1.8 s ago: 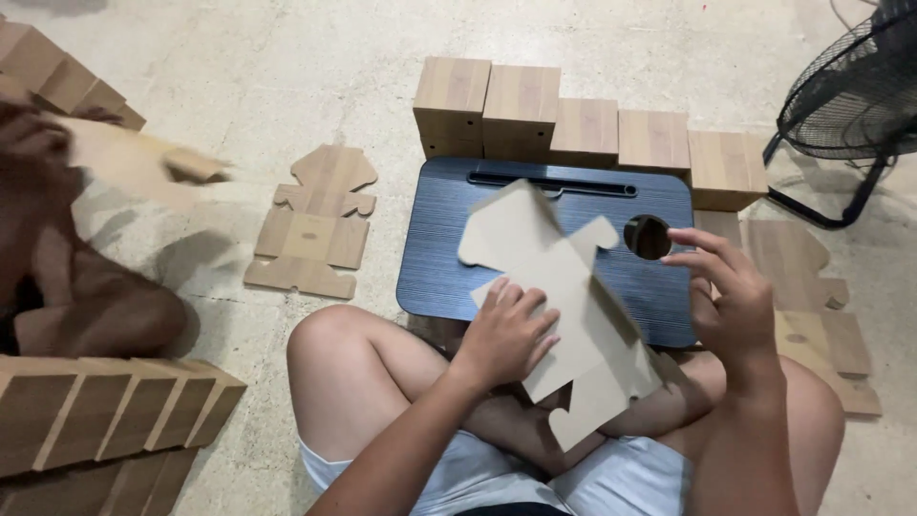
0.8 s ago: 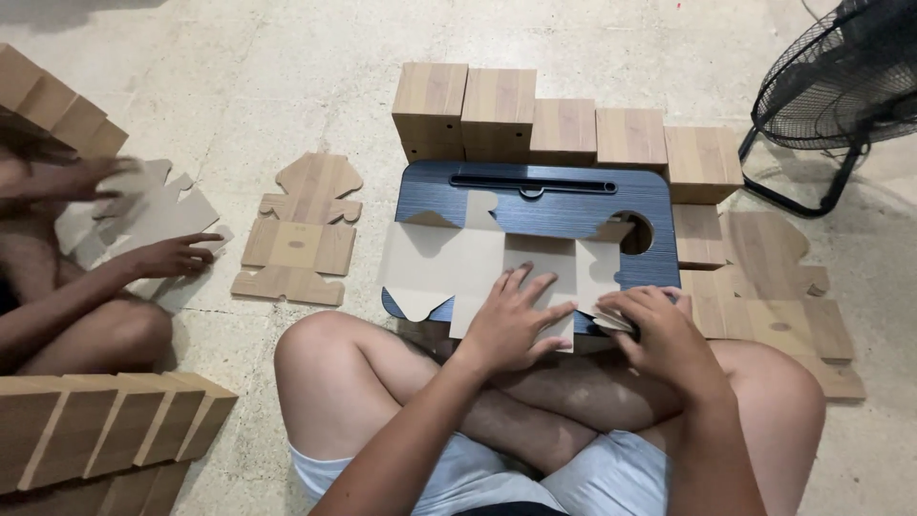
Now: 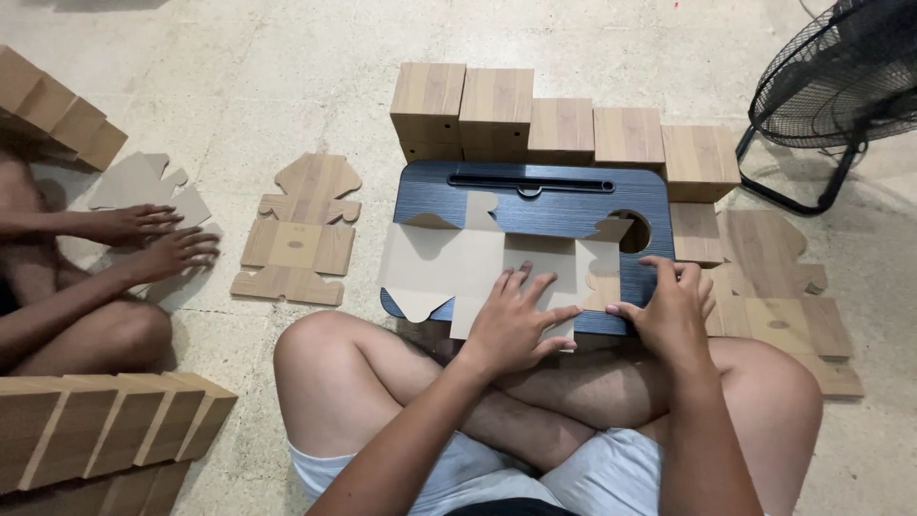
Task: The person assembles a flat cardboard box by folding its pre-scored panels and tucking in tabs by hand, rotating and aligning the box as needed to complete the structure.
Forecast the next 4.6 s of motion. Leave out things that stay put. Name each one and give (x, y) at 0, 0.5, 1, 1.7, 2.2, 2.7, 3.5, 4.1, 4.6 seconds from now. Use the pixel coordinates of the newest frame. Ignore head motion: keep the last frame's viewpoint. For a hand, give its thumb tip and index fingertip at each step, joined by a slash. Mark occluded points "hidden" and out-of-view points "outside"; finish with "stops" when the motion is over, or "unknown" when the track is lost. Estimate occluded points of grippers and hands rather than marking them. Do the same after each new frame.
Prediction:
wood-grain cardboard folding box: (510, 267) (513, 269) (513, 267) (515, 266) (515, 266) (518, 265) (515, 265) (557, 274) (558, 269)
left hand: (577, 346)/(579, 310) (503, 300)/(516, 273) (502, 294)/(510, 272) (518, 294)/(507, 250) (511, 296)/(506, 249) (524, 300)/(507, 251) (464, 279)/(472, 261) (507, 294)/(518, 277) (516, 299)/(510, 257)
right hand: (616, 311)/(646, 263) (610, 342)/(577, 304) (564, 310)/(579, 300) (562, 305)/(592, 265) (570, 306)/(596, 262) (550, 300)/(593, 258) (591, 315)/(618, 284) (545, 342)/(533, 300) (524, 305)/(549, 271)

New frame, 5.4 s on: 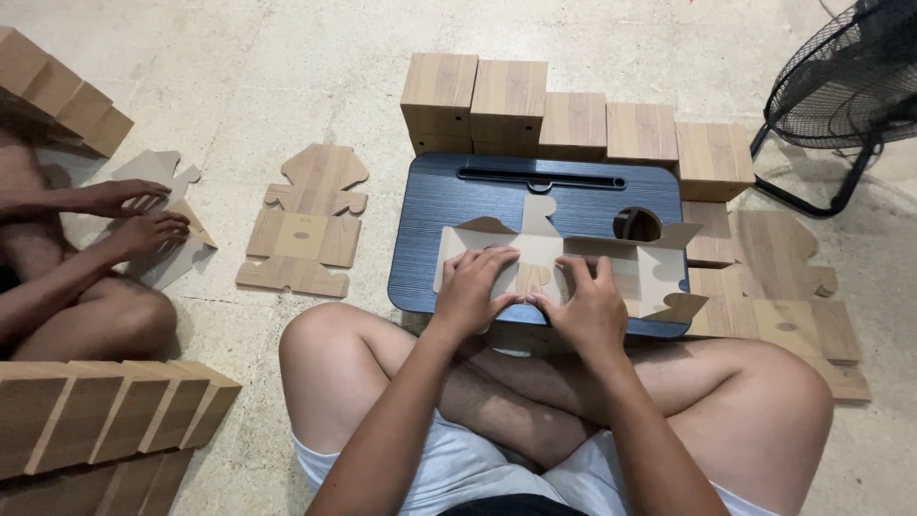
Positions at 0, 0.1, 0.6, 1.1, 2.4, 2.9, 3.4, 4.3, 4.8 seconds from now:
left hand: (520, 297)/(517, 253) (518, 297)/(518, 253) (498, 273)/(501, 252) (447, 271)/(468, 253) (457, 291)/(466, 251) (448, 290)/(463, 256) (447, 263)/(465, 257) (457, 291)/(463, 258) (457, 291)/(463, 257)
right hand: (533, 303)/(561, 264) (536, 305)/(559, 264) (543, 318)/(548, 315) (494, 319)/(512, 292) (481, 301)/(518, 292) (503, 300)/(515, 289) (513, 304)/(518, 293) (468, 298)/(473, 306) (518, 292)/(511, 307)

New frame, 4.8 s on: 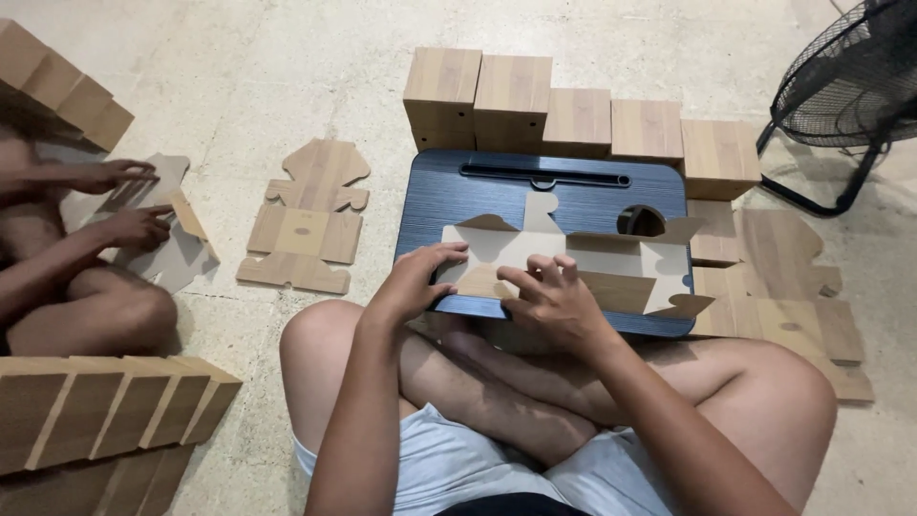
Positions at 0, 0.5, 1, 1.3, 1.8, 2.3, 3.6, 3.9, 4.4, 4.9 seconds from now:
wood-grain cardboard folding box: (567, 267) (566, 266) (567, 262) (565, 263) (562, 264) (545, 266) stops
left hand: (458, 290)/(464, 256) (458, 289)/(466, 256) (457, 289)/(464, 256) (459, 291)/(466, 254) (523, 287)/(474, 242) (500, 285)/(456, 240) (548, 303)/(554, 295) (550, 303)/(557, 299) stops
right hand: (520, 291)/(512, 307) (481, 296)/(488, 309) (523, 322)/(521, 311) (537, 301)/(525, 302) (561, 313)/(532, 302) (584, 331)/(554, 307) (640, 320)/(644, 315) (628, 315)/(631, 312) (642, 303)/(648, 306) (619, 309)/(626, 308)

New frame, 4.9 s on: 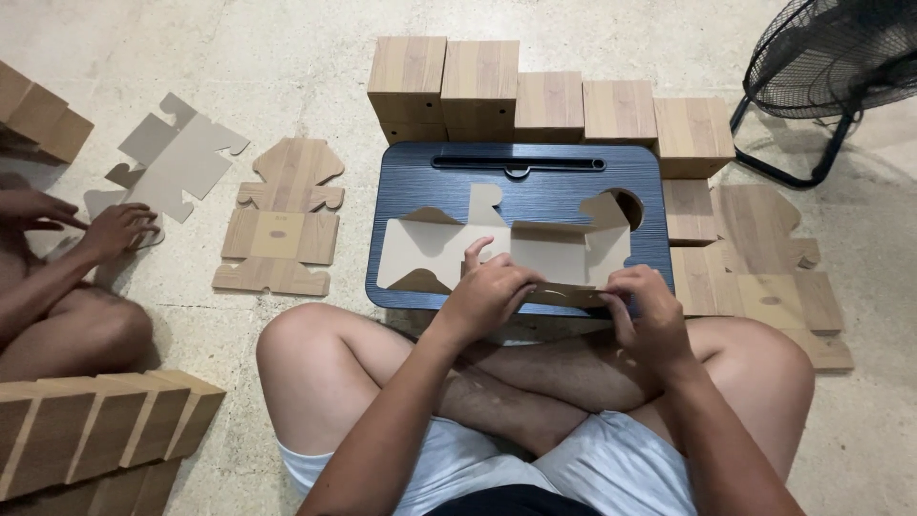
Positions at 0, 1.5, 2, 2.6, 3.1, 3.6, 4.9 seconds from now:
left hand: (535, 286)/(541, 280) (540, 288)/(546, 283) (538, 289)/(545, 285) (535, 286)/(542, 283) (536, 286)/(542, 284) (461, 289)/(463, 279) (520, 285)/(522, 280)
right hand: (599, 292)/(605, 291) (583, 287)/(592, 290) (595, 288)/(583, 289) (590, 287)/(577, 289) (573, 289)/(564, 297) (577, 289)/(567, 289) (582, 287)/(566, 286)

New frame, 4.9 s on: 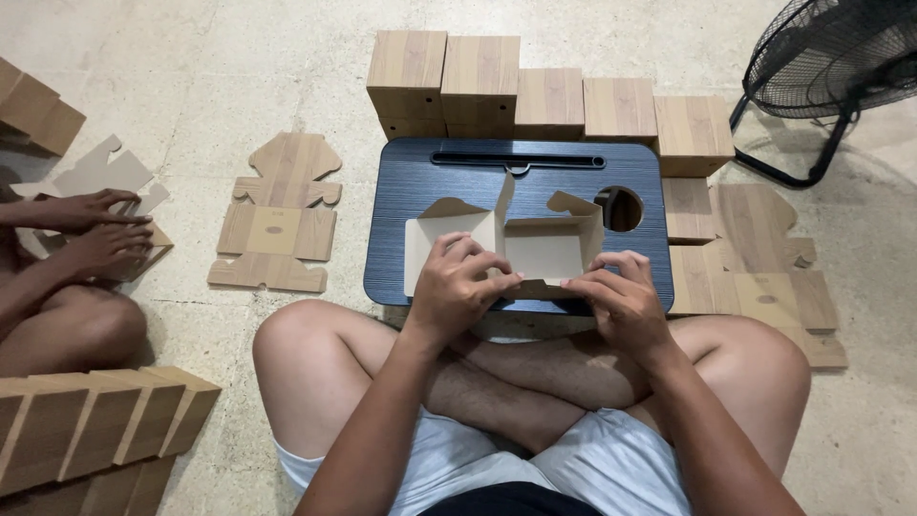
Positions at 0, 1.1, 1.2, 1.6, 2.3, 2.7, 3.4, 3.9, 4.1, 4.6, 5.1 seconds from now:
wood-grain cardboard folding box: (516, 249) (521, 245) (521, 245) (527, 241) (540, 246) (562, 262) (571, 258) stops
left hand: (519, 283)/(521, 278) (535, 286)/(531, 282) (531, 283)/(523, 279) (480, 243)/(485, 235) (475, 275)/(484, 247) (516, 287)/(513, 259) (526, 298)/(525, 273) (519, 306)/(525, 284) (511, 311)/(528, 285) (512, 309)/(534, 283) (517, 300)/(535, 275)
right hand: (581, 285)/(565, 284) (575, 288)/(566, 285) (572, 294)/(564, 290) (531, 366)/(505, 344) (605, 285)/(591, 273) (565, 305)/(560, 309) (576, 290)/(577, 289) (575, 292)/(578, 289) (575, 293)/(577, 290) (565, 290)/(565, 287) (561, 284)/(557, 281)

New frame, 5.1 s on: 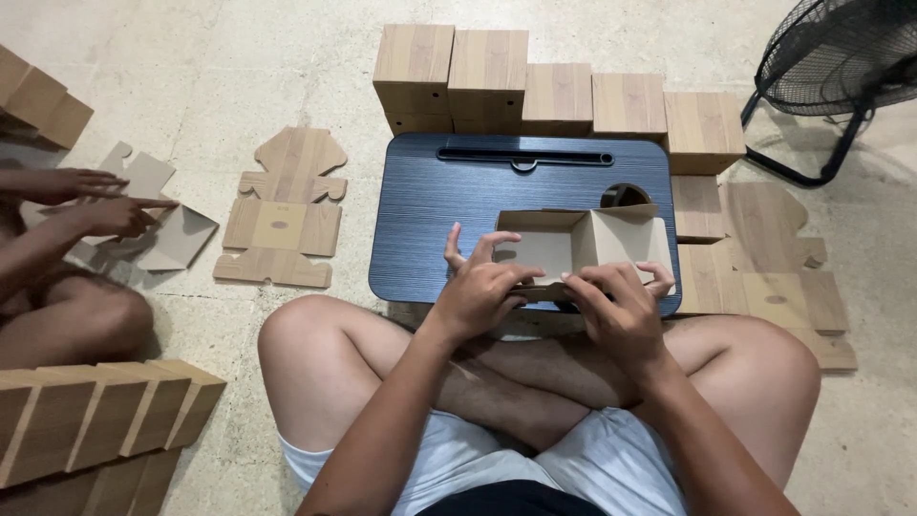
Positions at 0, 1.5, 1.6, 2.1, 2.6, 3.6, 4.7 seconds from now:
wood-grain cardboard folding box: (580, 249) (585, 246) (585, 246) (586, 245) (589, 246) (588, 246) (544, 248)
left hand: (522, 298)/(540, 273) (525, 279)/(527, 274) (523, 276)/(525, 273) (532, 281)/(535, 275) (543, 286)/(549, 279) (536, 285)/(545, 276) (544, 300)/(490, 234)
right hand: (567, 282)/(563, 280) (581, 280)/(562, 276) (582, 279)/(563, 276) (578, 279)/(559, 276) (575, 280)/(560, 280) (574, 284)/(562, 289) (563, 277)/(573, 259)

